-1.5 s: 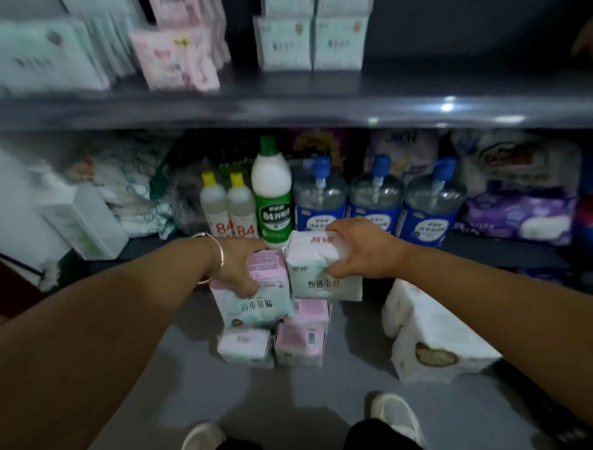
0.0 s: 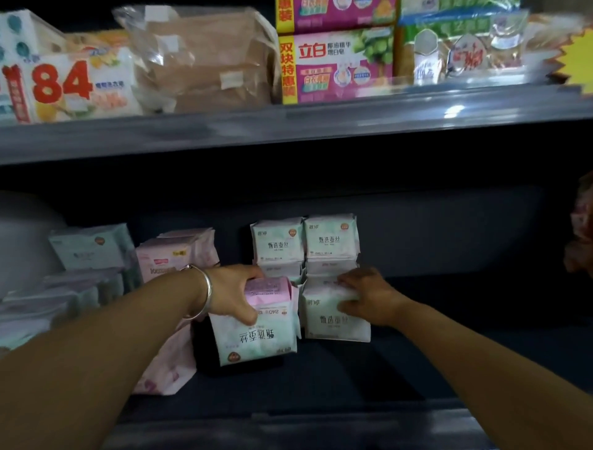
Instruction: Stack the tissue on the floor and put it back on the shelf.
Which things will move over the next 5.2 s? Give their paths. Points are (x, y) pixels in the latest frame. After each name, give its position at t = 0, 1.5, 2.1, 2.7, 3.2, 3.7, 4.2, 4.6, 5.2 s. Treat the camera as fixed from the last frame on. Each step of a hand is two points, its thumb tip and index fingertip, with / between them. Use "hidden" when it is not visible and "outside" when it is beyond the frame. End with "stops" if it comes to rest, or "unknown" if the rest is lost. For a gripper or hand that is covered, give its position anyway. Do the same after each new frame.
mint and pink tissue pack: (257, 322) (266, 321) (276, 322) (260, 310) (269, 316) (273, 314) (266, 318) stops
mint and pink tissue pack: (335, 311) (341, 298) stops
left hand: (257, 320)/(268, 290) (250, 314)/(252, 300) (241, 305)/(244, 285) (252, 305)/(231, 276) (252, 324)/(250, 277) (250, 327)/(254, 288) outside outside outside
right hand: (338, 305)/(336, 277) (289, 310)/(288, 303) (242, 295)/(289, 278) (287, 321)/(279, 298) (316, 329)/(311, 330) (319, 338)/(314, 334) outside outside outside

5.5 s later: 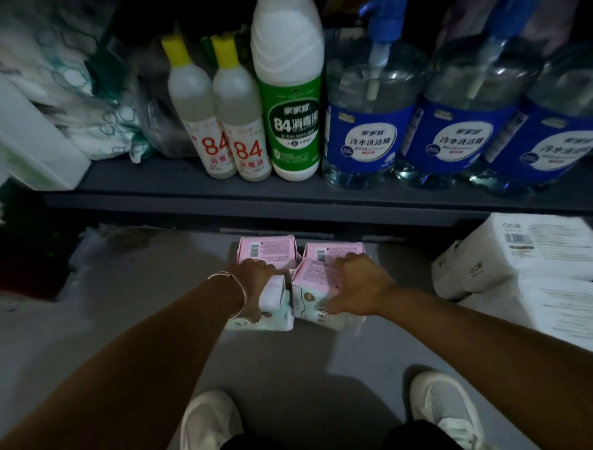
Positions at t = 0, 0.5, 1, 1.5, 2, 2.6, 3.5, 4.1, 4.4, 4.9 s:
mint and pink tissue pack: (264, 306) (245, 198) outside outside outside outside outside outside stops
mint and pink tissue pack: (322, 295) (446, 148) hidden hidden hidden hidden hidden hidden hidden hidden
left hand: (258, 316)/(274, 273) (260, 187)/(269, 138) unknown
right hand: (318, 306)/(329, 265) (414, 132)/(418, 102) unknown

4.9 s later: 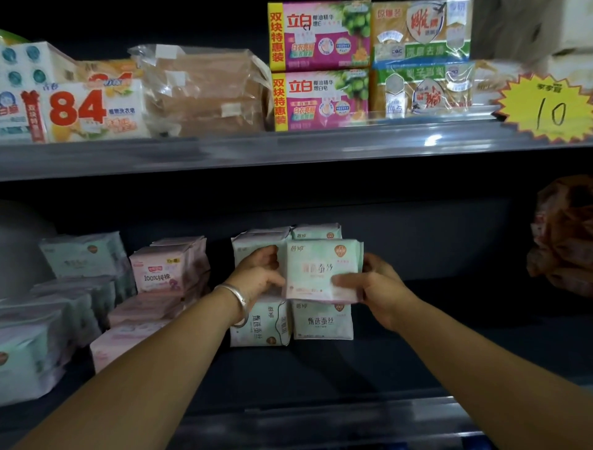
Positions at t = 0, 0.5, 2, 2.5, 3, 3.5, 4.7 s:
mint and pink tissue pack: (322, 271) (328, 251) (314, 245) stops
mint and pink tissue pack: outside outside outside outside outside outside (253, 333)
mint and pink tissue pack: outside outside outside outside outside outside (354, 342)
left hand: (282, 284)/(282, 250) (271, 266)/(280, 258) outside outside outside outside (254, 329)/(209, 290)
right hand: (333, 280)/(342, 258) (337, 259)/(345, 240) outside outside outside outside (357, 325)/(360, 322)

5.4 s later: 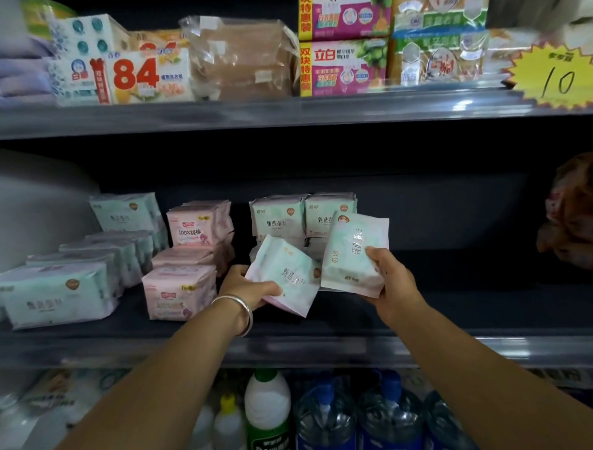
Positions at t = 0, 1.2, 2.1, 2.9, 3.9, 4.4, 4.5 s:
mint and pink tissue pack: (285, 276) (274, 282) stops
mint and pink tissue pack: (355, 254) (359, 266) (367, 290) stops
left hand: (285, 295)/(266, 276) (349, 278)/(333, 231) (368, 313)/(379, 284) outside outside outside outside
right hand: (362, 251)/(357, 253) (375, 278)/(381, 247) (413, 315)/(398, 285) outside outside outside outside

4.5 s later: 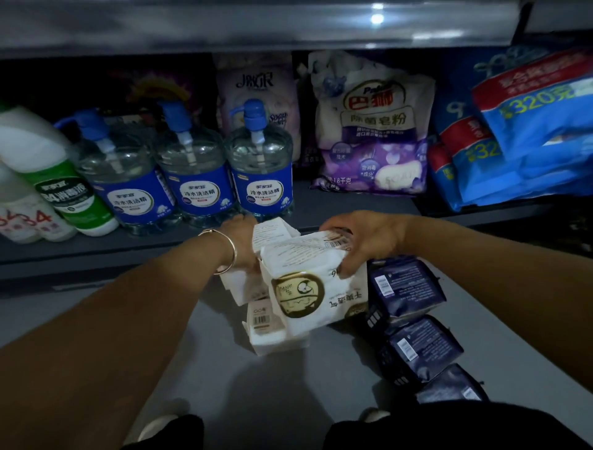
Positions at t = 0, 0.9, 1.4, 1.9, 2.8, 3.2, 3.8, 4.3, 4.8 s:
white tissue pack with gold emblem: (315, 283) outside outside outside outside outside outside outside outside
white tissue pack with gold emblem: (259, 255) outside outside outside outside outside outside outside outside
left hand: (266, 273)/(259, 238) outside outside outside outside outside outside outside outside
right hand: (342, 276)/(318, 242) outside outside outside outside outside outside outside outside

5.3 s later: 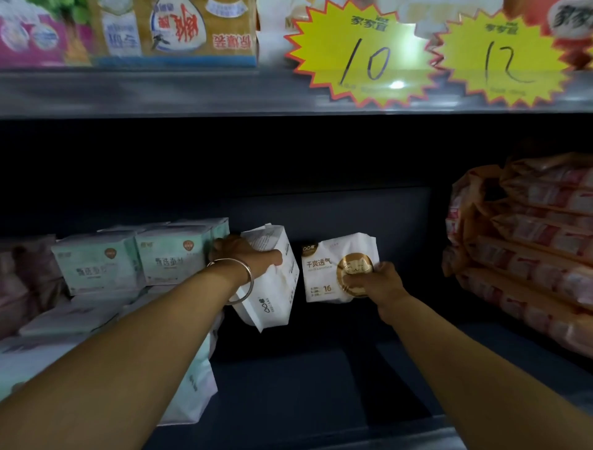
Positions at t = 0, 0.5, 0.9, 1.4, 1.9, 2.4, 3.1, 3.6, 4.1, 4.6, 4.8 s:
white tissue pack with gold emblem: (339, 268) (309, 277) (306, 274) (300, 260) (299, 255) (298, 250) (298, 250) (298, 250) (298, 250) hidden hidden
white tissue pack with gold emblem: (267, 276) (251, 293) (259, 309) (268, 312) (298, 287) (326, 279) (302, 294) (304, 291) (303, 294) (303, 294) hidden
left hand: (285, 257)/(235, 239) (269, 267)/(233, 247) (279, 283)/(253, 278) (284, 286)/(261, 273) (304, 301)/(293, 248) (313, 278)/(296, 253) (271, 310)/(271, 309) (277, 333)/(277, 320) outside/(344, 410) outside outside
right hand: (341, 278)/(362, 267) (330, 286)/(336, 276) (322, 265)/(315, 250) (323, 261)/(322, 261) (328, 240)/(316, 276) (336, 274)/(342, 275) (316, 309)/(317, 261) (337, 314)/(343, 269) outside/(373, 417) outside outside

